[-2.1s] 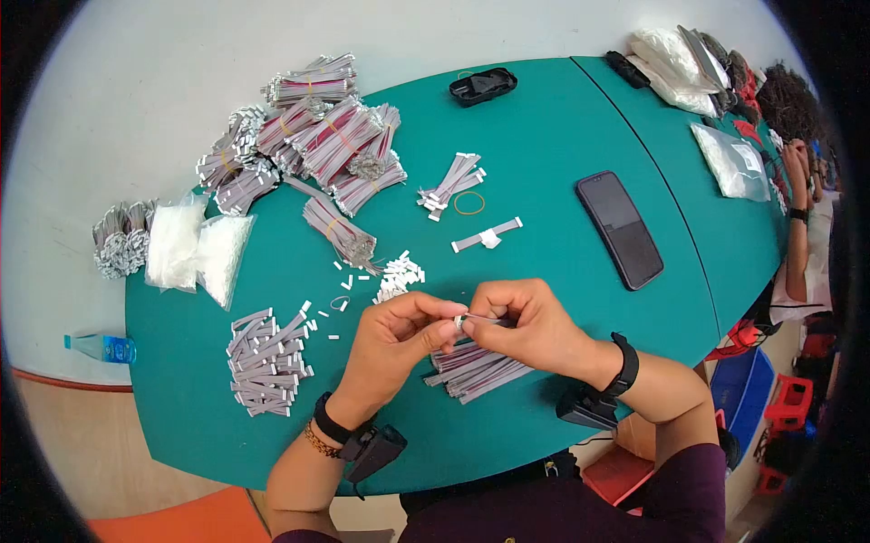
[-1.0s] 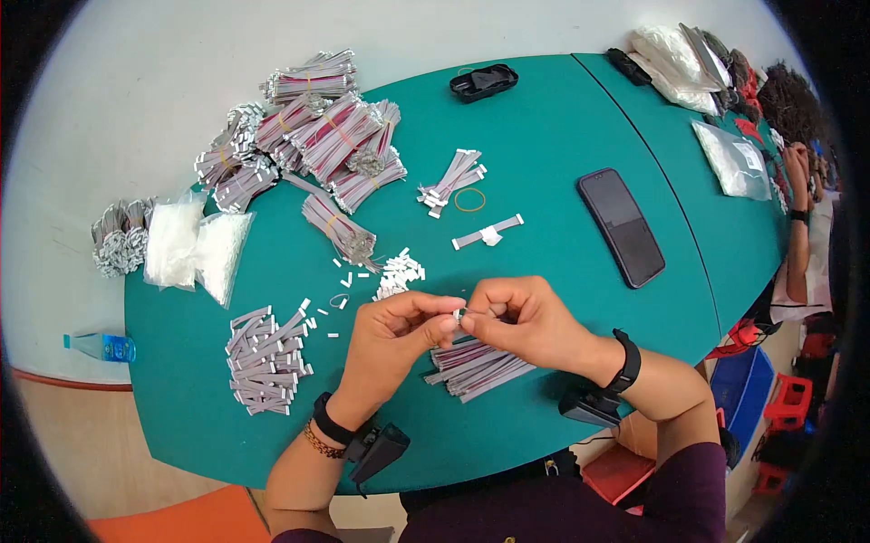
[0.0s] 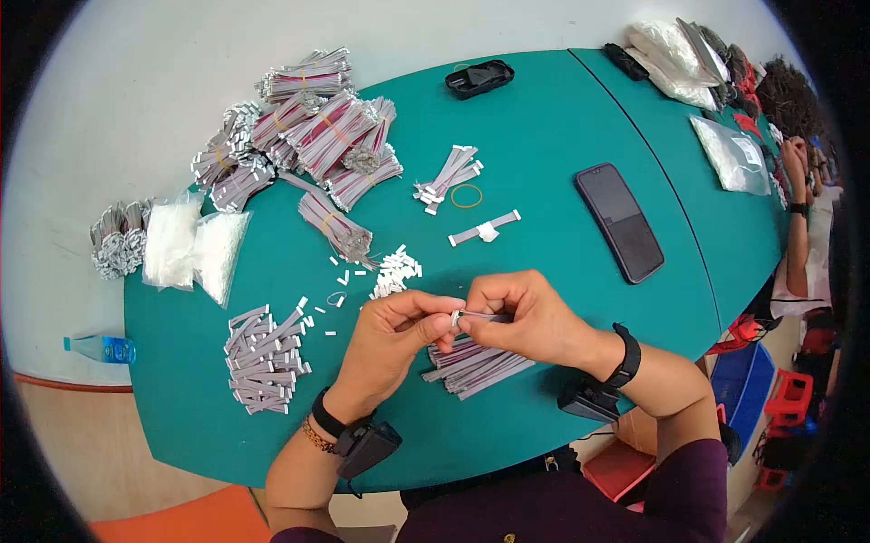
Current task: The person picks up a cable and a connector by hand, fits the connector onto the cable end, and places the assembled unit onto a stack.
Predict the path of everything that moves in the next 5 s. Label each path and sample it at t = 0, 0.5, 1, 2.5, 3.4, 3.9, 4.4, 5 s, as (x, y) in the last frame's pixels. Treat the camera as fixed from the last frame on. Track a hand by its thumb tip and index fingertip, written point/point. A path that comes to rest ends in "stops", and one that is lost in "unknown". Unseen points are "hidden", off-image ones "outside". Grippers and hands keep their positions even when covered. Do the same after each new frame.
left hand: (447, 321)/(456, 308) (448, 321)/(450, 310) (449, 322)/(454, 311) (430, 305)/(442, 288) (447, 314)/(451, 306) (445, 320)/(447, 316) (444, 319)/(443, 312) (427, 304)/(434, 291)
right hand: (463, 328)/(479, 335) (463, 329)/(478, 334) (464, 333)/(479, 338) (462, 309)/(468, 324) (464, 316)/(467, 317) (460, 330)/(473, 337) (459, 329)/(470, 333) (464, 315)/(476, 326)

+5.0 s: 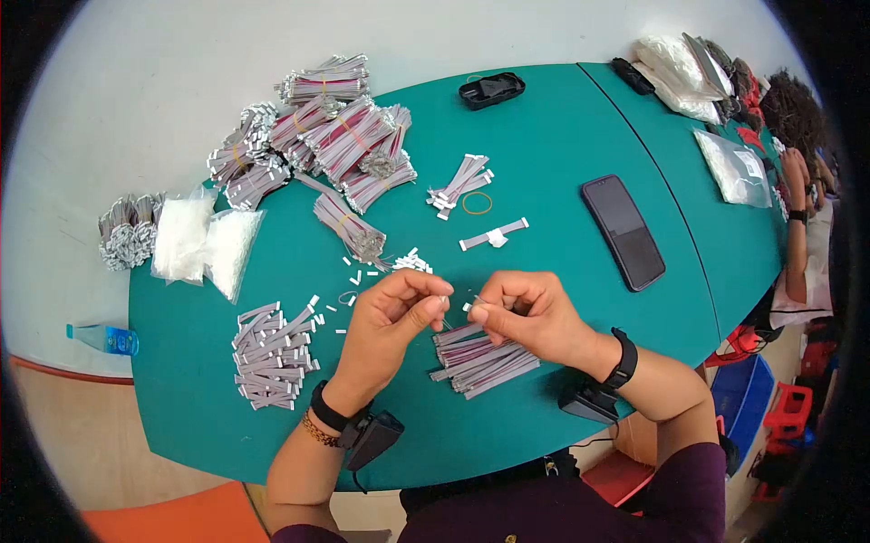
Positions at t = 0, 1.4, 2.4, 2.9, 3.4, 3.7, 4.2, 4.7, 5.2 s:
left hand: (440, 302)/(447, 290) (452, 318)/(460, 299) (454, 321)/(460, 300) (458, 320)/(464, 299) (455, 321)/(462, 301) (456, 324)/(464, 302) stops
right hand: (475, 314)/(486, 324) (476, 322)/(481, 333) (475, 325)/(483, 331) (475, 324)/(490, 331) (477, 324)/(481, 327) (478, 326)/(479, 328) (476, 330)/(477, 332) (474, 332)/(485, 337) (474, 320)/(485, 335)

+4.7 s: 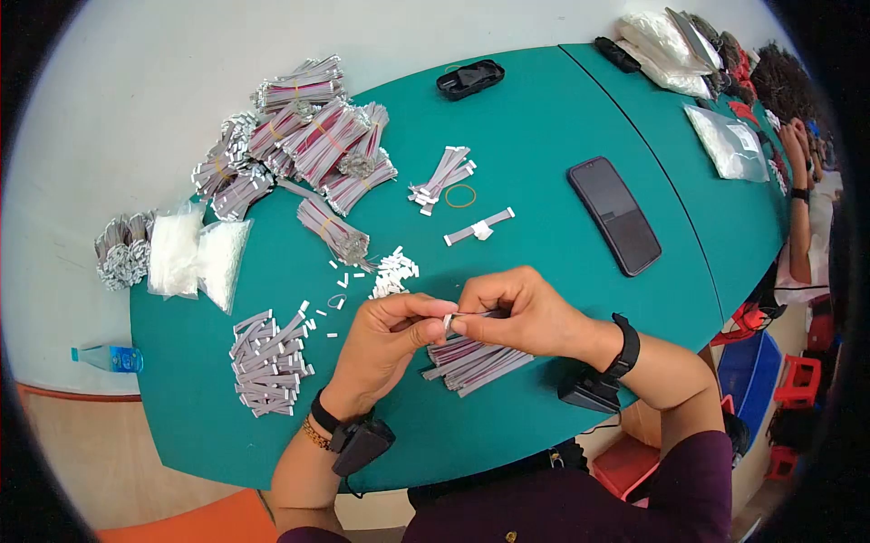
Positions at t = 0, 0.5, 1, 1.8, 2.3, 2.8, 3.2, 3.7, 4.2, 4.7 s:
grey ribbon cable: (484, 315) (485, 312) (486, 311) (481, 314) (478, 314) (476, 311) (461, 314) (470, 314) stops
left hand: (440, 329)/(447, 308) (443, 322)/(451, 304) (446, 318)/(451, 295) (445, 328)/(450, 304) (441, 323)/(449, 303) (444, 321)/(451, 301) (441, 318)/(443, 298) (444, 313)/(440, 302) (436, 306)/(438, 301) (446, 311)/(443, 302)
right hand: (458, 331)/(469, 335) (457, 319)/(470, 334) (457, 315)/(470, 329) (456, 322)/(462, 339) (454, 321)/(463, 337) (453, 316)/(463, 334) (460, 306)/(455, 325) (457, 313)/(453, 319) (457, 305)/(456, 313) (457, 305)/(458, 308)

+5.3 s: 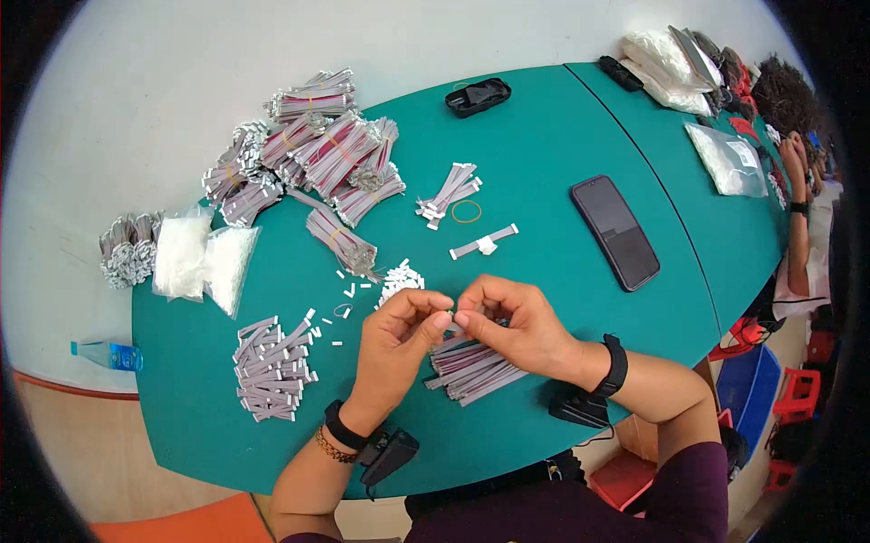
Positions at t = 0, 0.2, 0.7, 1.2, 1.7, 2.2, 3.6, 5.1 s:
grey ribbon cable: (473, 331) (472, 335) (469, 349) stops
left hand: (445, 312)/(447, 307) (441, 310)/(449, 318) (438, 310)/(440, 329) (441, 313)/(443, 332) stops
right hand: (461, 318)/(464, 319) (462, 316)/(465, 317) (459, 330)/(463, 333) (456, 332)/(462, 333) (457, 331)/(464, 330) (459, 332)/(469, 331) stops

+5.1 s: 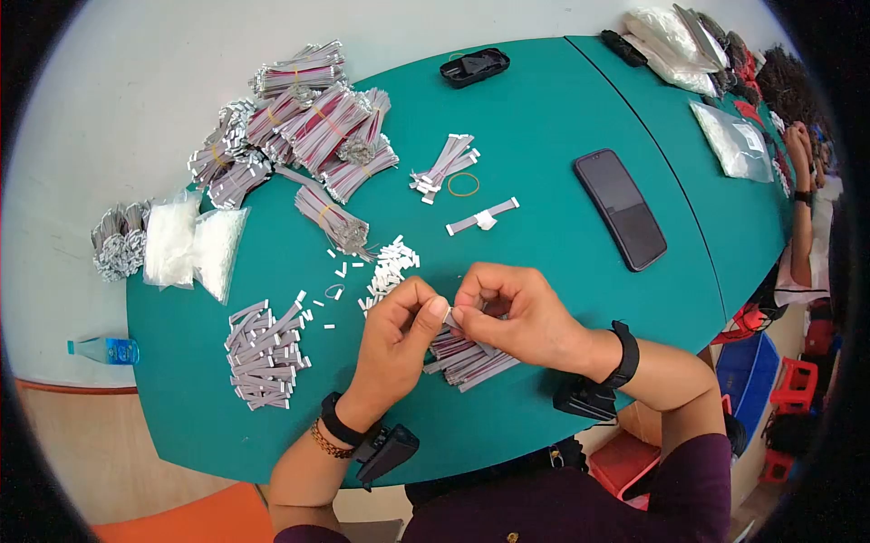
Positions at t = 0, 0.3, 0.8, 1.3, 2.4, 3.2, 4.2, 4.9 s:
grey ribbon cable: (472, 338) (469, 334) (463, 313) (464, 314) (465, 320) (470, 335) stops
left hand: (442, 301)/(440, 321) (445, 302)/(437, 320) (437, 298)/(435, 310) (444, 303)/(440, 301) (442, 301)/(448, 316) (433, 296)/(435, 320) stops
right hand: (454, 319)/(467, 320) (456, 316)/(466, 318) (458, 294)/(461, 303) (460, 306)/(467, 298) (463, 301)/(469, 297) (457, 314)/(462, 317) stops

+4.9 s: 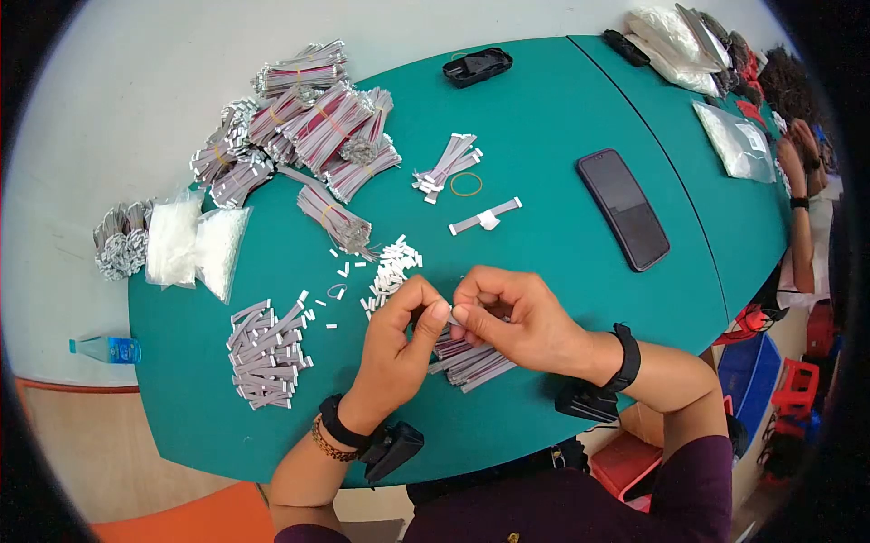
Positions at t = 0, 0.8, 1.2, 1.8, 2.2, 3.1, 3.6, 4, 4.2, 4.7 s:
grey ribbon cable: (472, 330) (464, 316) (434, 314) (397, 372) (396, 340) (445, 299) (452, 320) (457, 310) (456, 315) (456, 303)
small white connector: (450, 311) (440, 307) (401, 310) (350, 386) (380, 386) (467, 328) (471, 345) (477, 343) (481, 341) hidden
left hand: (448, 304)/(440, 323) (438, 298)/(431, 308) (400, 299)/(397, 305) (342, 389)/(345, 384) (369, 390)/(380, 383) (426, 283)/(424, 277) (429, 297)/(427, 293) (427, 293)/(423, 294) (426, 296)/(423, 295) (432, 298)/(433, 289)
right hand: (458, 313)/(463, 320) (454, 314)/(458, 321) (461, 314)/(465, 325) (478, 360)/(466, 373) (451, 360)/(423, 340) (438, 288)/(434, 300) (442, 302)/(439, 309) (444, 293)/(440, 299) (437, 298)/(431, 302) (444, 295)/(450, 303)

